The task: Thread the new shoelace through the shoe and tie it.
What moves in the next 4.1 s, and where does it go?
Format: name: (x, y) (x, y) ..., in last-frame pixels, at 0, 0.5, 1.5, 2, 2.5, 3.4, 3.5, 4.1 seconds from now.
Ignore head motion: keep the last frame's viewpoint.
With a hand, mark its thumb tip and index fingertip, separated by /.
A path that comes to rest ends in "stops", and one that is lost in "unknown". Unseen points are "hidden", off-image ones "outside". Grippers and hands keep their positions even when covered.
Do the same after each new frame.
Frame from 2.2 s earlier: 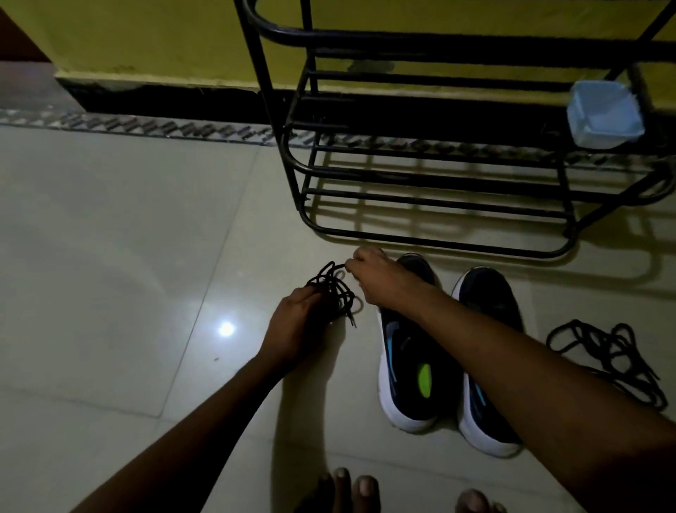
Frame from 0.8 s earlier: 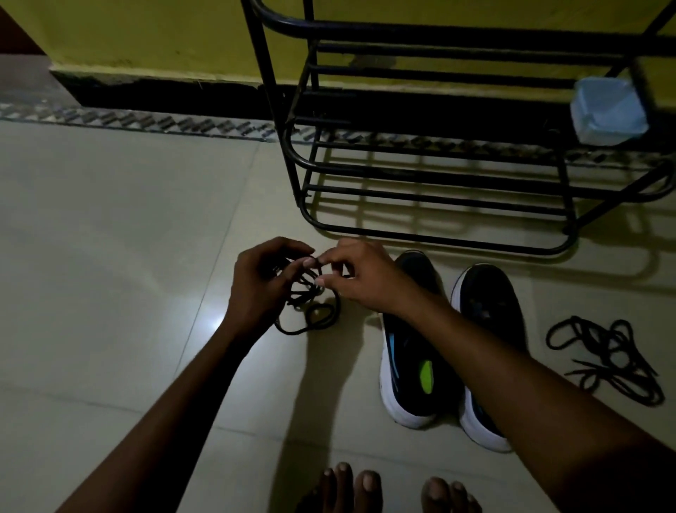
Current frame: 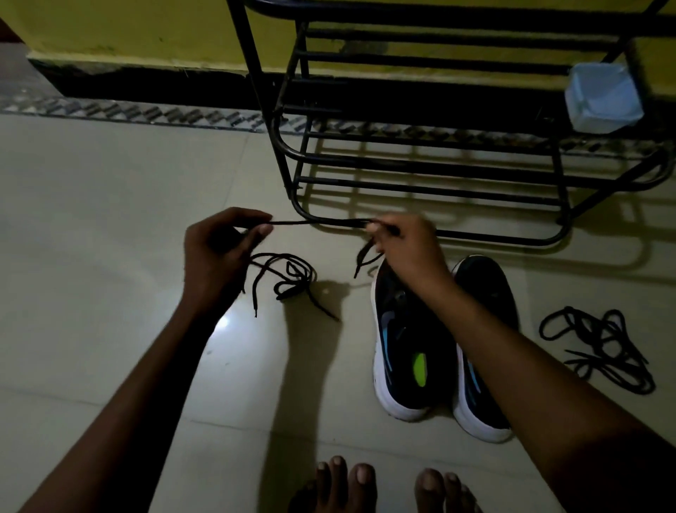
black shoelace: (315, 222) (325, 252) (376, 254) (378, 255) (351, 267) (336, 265) (334, 262) (326, 264)
left hand: (273, 227)/(272, 221) (320, 244)/(319, 236) (325, 263)/(341, 245) (349, 266)/(342, 268) (332, 277)/(327, 261) (322, 264)/(324, 262) (321, 258)/(322, 261) (307, 244)/(316, 245)
right hand: (368, 226)/(365, 237) (322, 266)/(319, 256) (393, 242)/(391, 249) (405, 239)/(404, 244) (369, 253)/(362, 253) (350, 262)/(352, 269) (348, 263)/(350, 269) (333, 271)/(337, 281)

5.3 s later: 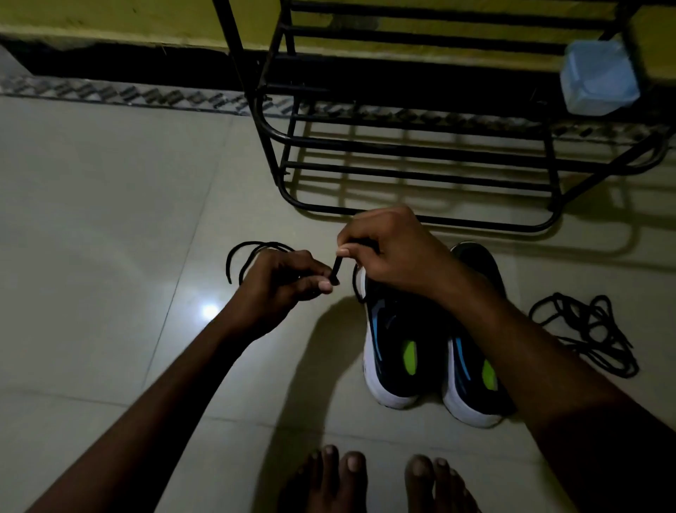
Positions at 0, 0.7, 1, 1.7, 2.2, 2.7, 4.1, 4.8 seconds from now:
black shoelace: (336, 270) (310, 278) (337, 260) (310, 276) (321, 240) (318, 254) (320, 273) (327, 263)
left hand: (332, 286)/(337, 284) (297, 240)/(296, 252) (331, 274)/(339, 276) (302, 244)/(311, 258) (307, 238)/(320, 241) (293, 248)/(307, 247) (286, 212)/(305, 222) (290, 259)/(294, 259)
right hand: (339, 247)/(339, 250) (326, 269)/(329, 277) (340, 226)/(348, 235) (333, 265)/(338, 278) (341, 247)/(340, 271) (348, 253)/(357, 278) (308, 280)/(302, 290) (344, 264)/(345, 273)

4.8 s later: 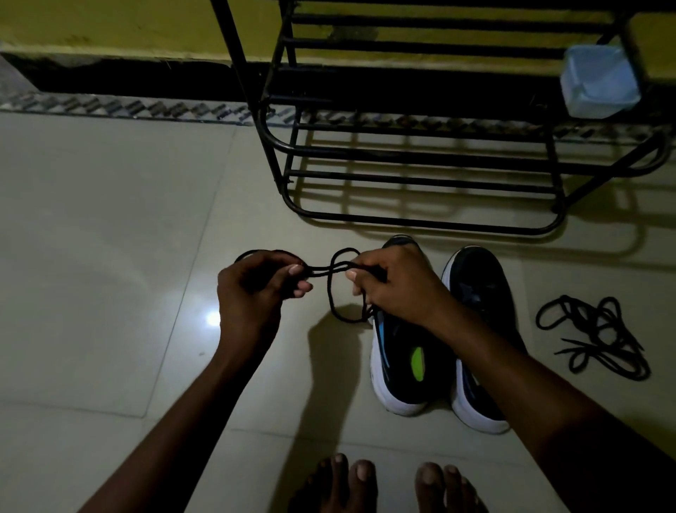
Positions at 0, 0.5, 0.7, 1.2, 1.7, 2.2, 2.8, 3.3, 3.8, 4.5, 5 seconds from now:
black shoelace: (333, 271) (333, 278) (331, 279) (329, 282) (330, 282) (379, 274) (477, 341) (459, 362) stops
left hand: (296, 267)/(300, 267) (315, 275)/(317, 270) (317, 275)/(318, 270) (321, 277)/(321, 281) (320, 277)/(327, 278) (362, 312)/(378, 279) (457, 386)/(454, 401) (404, 290)/(406, 286) (410, 291)/(408, 286) (411, 290)/(412, 280) (411, 291)/(412, 281)
right hand: (349, 271)/(350, 280) (342, 272)/(339, 274) (340, 275)/(338, 273) (337, 285)/(336, 278) (341, 283)/(338, 279) (368, 218)/(366, 210) (475, 222)/(474, 221) (433, 274)/(435, 276) stops

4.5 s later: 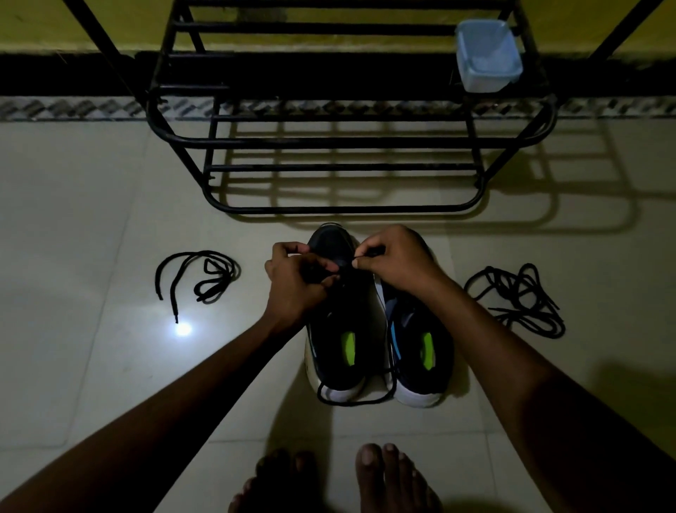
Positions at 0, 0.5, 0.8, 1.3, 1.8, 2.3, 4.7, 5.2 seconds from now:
black shoelace: (388, 344) (388, 346) (388, 344) (387, 344) (386, 343) (380, 338) (303, 322) (298, 335)
black sneaker with white sole: (338, 314) (338, 314) (337, 314) (336, 313) (337, 312) (323, 323) stops
left hand: (338, 277)/(336, 268) (338, 278)/(335, 269) (338, 277)/(336, 267) (343, 274)/(337, 267) (337, 276)/(337, 270) (270, 262)/(267, 256) (266, 377)/(277, 379) unknown
right hand: (357, 261)/(358, 264) (360, 263)/(359, 266) (357, 260)/(354, 260) (350, 268)/(349, 263) (349, 258)/(348, 254) (344, 254)/(340, 252) (359, 224)/(360, 236) (336, 265)/(337, 267)

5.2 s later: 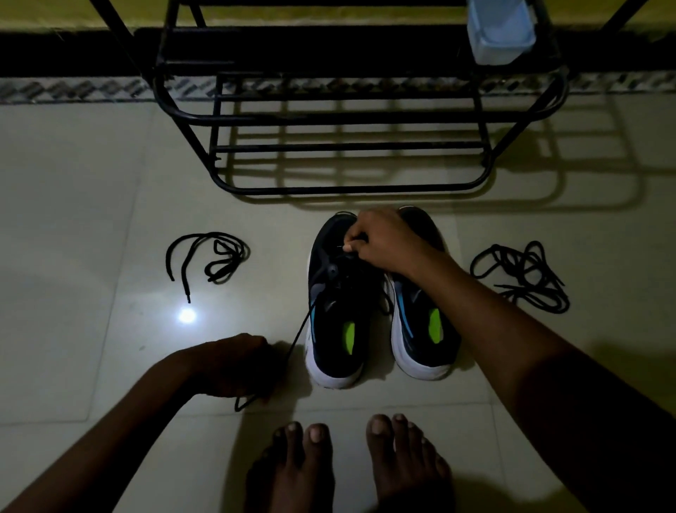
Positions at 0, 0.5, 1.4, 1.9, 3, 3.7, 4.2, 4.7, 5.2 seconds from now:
black shoelace: (309, 312) (298, 289) (296, 297) (297, 287) (299, 290) (301, 292) (301, 301) (308, 315) (308, 321)
right hand: (345, 244)/(346, 246) (338, 224)/(335, 225) (354, 210)/(350, 211) (342, 216)/(335, 215) (343, 260)/(338, 262) (342, 260)/(336, 261) (343, 261)/(336, 262) (337, 263)/(337, 261) (342, 266)/(335, 265)

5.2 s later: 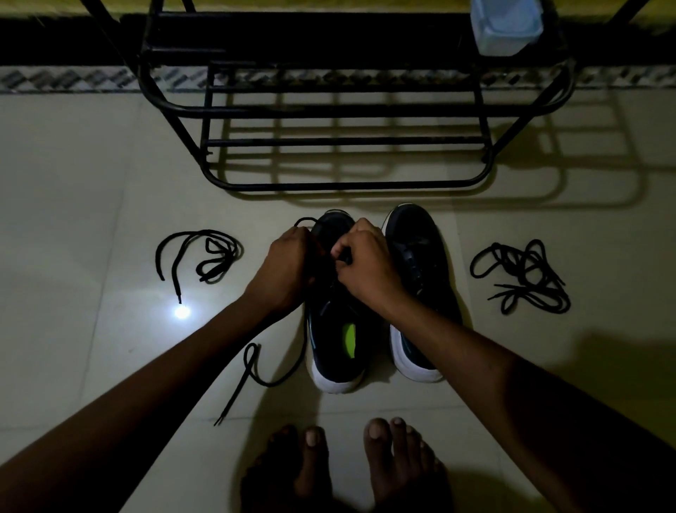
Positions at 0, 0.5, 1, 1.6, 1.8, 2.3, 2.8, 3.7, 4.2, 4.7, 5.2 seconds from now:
black shoelace: (304, 323) (303, 323) (302, 320) (309, 328) (307, 332) (310, 330) (310, 334) (304, 312) (302, 313) (243, 298) (244, 315)
left hand: (323, 261)/(311, 263) (329, 255)/(319, 251) (322, 253)/(318, 253) (322, 281)/(323, 250) (322, 283)/(322, 250) (329, 274)/(316, 228) (331, 273)/(320, 228) (315, 251)/(312, 214) (297, 247)/(292, 233) (186, 309)/(179, 315) (178, 320)/(182, 316)
right hand: (339, 265)/(332, 265) (333, 263)/(331, 259) (335, 267)/(331, 264) (348, 229)/(342, 233) (369, 186)/(370, 190) (364, 185)/(358, 198) (356, 240)/(362, 251) (324, 222)/(320, 227) (311, 230)/(306, 234) (228, 371)/(228, 373) (271, 381)/(250, 380)

